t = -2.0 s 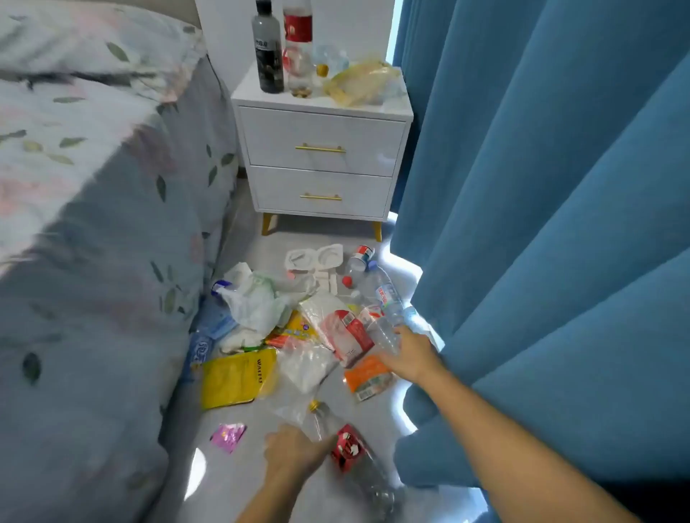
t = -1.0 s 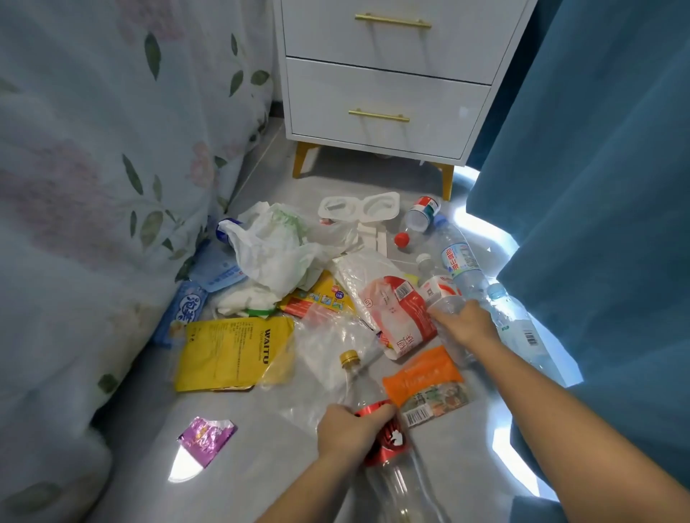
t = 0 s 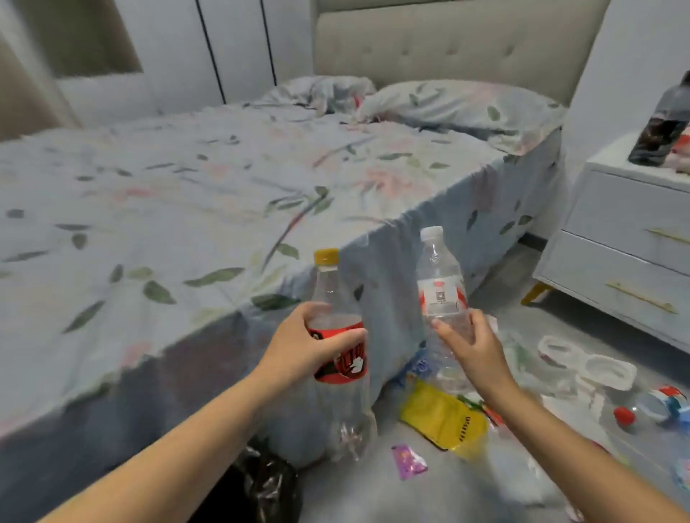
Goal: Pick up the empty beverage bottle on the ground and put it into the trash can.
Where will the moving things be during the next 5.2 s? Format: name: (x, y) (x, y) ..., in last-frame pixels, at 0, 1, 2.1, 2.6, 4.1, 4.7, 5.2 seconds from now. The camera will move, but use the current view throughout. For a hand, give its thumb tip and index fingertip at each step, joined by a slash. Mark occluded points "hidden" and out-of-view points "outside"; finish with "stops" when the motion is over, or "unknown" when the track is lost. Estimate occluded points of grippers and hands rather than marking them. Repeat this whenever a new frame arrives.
yellow-capped cola bottle with red and black label: (341, 361) outside outside stops
white-capped bottle with red and white label: (442, 307) outside outside stops
blue-capped water bottle with light blue and pink label: hidden hidden hidden hidden outside (687, 440) (547, 357)
left hand: (364, 332)/(333, 305) outside outside (281, 425)/(272, 390) outside/(671, 457) outside/(671, 442) (559, 383)/(536, 363)
right hand: (433, 322)/(446, 319) outside outside (353, 398)/(362, 365) outside outside outside

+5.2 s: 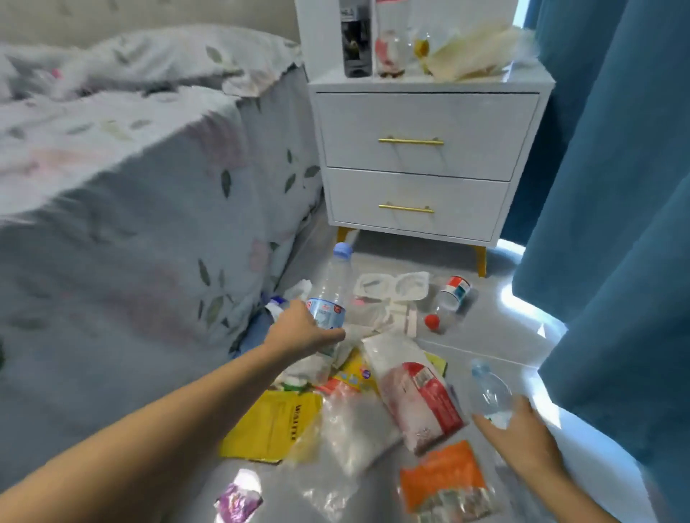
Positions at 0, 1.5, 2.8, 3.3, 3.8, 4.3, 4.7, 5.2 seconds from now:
small bottle with dark blue cap and label: (277, 305) (277, 305) (277, 305) (277, 305) (277, 305) (277, 305) (266, 296) (294, 274)

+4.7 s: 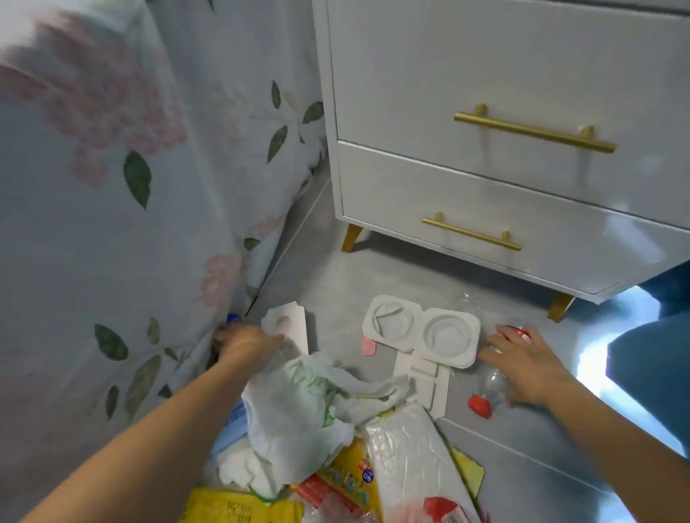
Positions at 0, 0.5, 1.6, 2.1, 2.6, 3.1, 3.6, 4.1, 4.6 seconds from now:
small bottle with dark blue cap and label: (239, 332) (277, 319) hidden hidden hidden hidden hidden hidden hidden
left hand: (281, 335)/(245, 336) (302, 330)/(263, 321) unknown
right hand: (497, 401)/(471, 346) (481, 397)/(495, 359) unknown

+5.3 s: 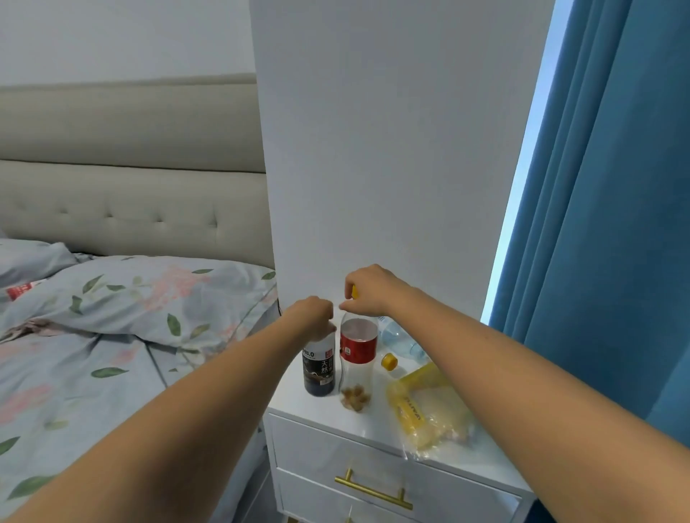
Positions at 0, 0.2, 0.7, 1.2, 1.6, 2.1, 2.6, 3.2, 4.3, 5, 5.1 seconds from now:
black-capped bottle with black label: (318, 358) (316, 360) (162, 451) hidden hidden hidden hidden hidden hidden hidden hidden
yellow-capped cola bottle with red label: (358, 347) (365, 351) (286, 445) hidden hidden hidden hidden hidden hidden hidden hidden
yellow-capped cola bottle with red label: (381, 354) (381, 354) (381, 354) (381, 354) (381, 354) (381, 354) (381, 354) (381, 354) (381, 354) (363, 339) (363, 341)
pale blue bottle with white barcode label: (401, 340) (401, 340) (401, 340) (401, 340) (401, 340) (401, 340) (401, 340) (401, 340) (401, 340) (379, 319) (378, 320)
left hand: (336, 324)/(329, 311) (330, 329)/(317, 320) (172, 413)/(161, 398) unknown
right hand: (340, 302)/(346, 294) (354, 306)/(365, 304) (264, 393)/(271, 381) unknown

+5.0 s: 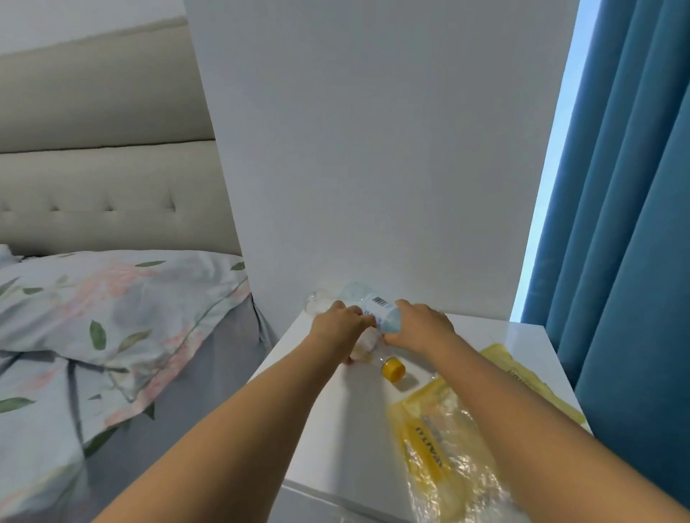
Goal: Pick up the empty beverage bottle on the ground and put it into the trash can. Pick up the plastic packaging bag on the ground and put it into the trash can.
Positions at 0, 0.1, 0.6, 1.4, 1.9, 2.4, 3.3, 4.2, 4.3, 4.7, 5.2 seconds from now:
yellow-capped cola bottle with red label: (354, 339) (353, 341) (170, 390) hidden hidden hidden hidden hidden hidden hidden hidden
pale blue bottle with white barcode label: (375, 310) (373, 310) (282, 303) hidden hidden hidden hidden hidden hidden hidden hidden
left hand: (345, 360)/(368, 321) (345, 366)/(369, 326) (181, 434)/(191, 359) unknown
right hand: (384, 334)/(399, 309) (382, 337)/(397, 309) (287, 343)/(312, 287) unknown

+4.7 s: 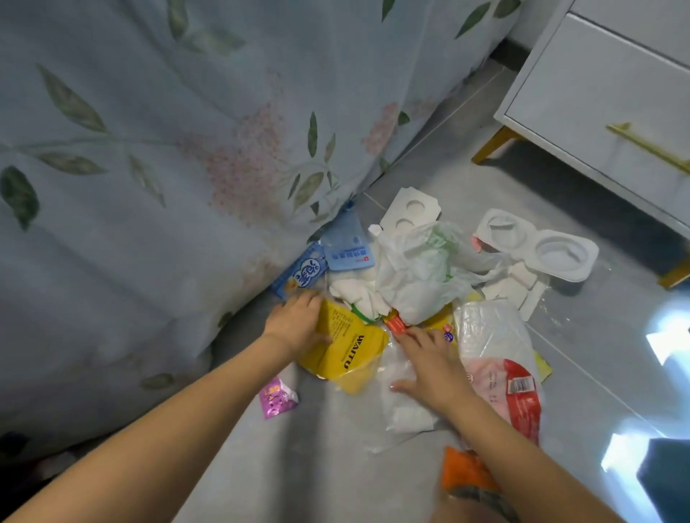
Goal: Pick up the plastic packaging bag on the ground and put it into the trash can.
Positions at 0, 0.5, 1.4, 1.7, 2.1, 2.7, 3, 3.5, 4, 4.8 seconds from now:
yellow WAITU packaging bag: (343, 343) (334, 380) outside hidden outside outside outside stops
large clear zip bag: (403, 388) (388, 420) (157, 384) outside outside outside stops
narrow clear plastic bag: hidden (307, 329) (307, 329) (307, 329) (307, 329) (307, 329) (307, 329) (307, 329) (307, 327) (179, 423)
small clear plastic bag: hidden hidden (347, 398) (347, 398) (347, 398) (347, 398) (347, 398) (347, 398) (348, 386) (299, 439)
left hand: (331, 338)/(323, 295) (323, 383)/(319, 337) outside unknown
right hand: (388, 384)/(394, 332) (392, 410)/(394, 372) (138, 404)/(174, 391) outside outside outside/(43, 511) (309, 437)/(320, 407) (366, 376)/(366, 342) (346, 382)/(358, 349) (310, 399)/(341, 401)

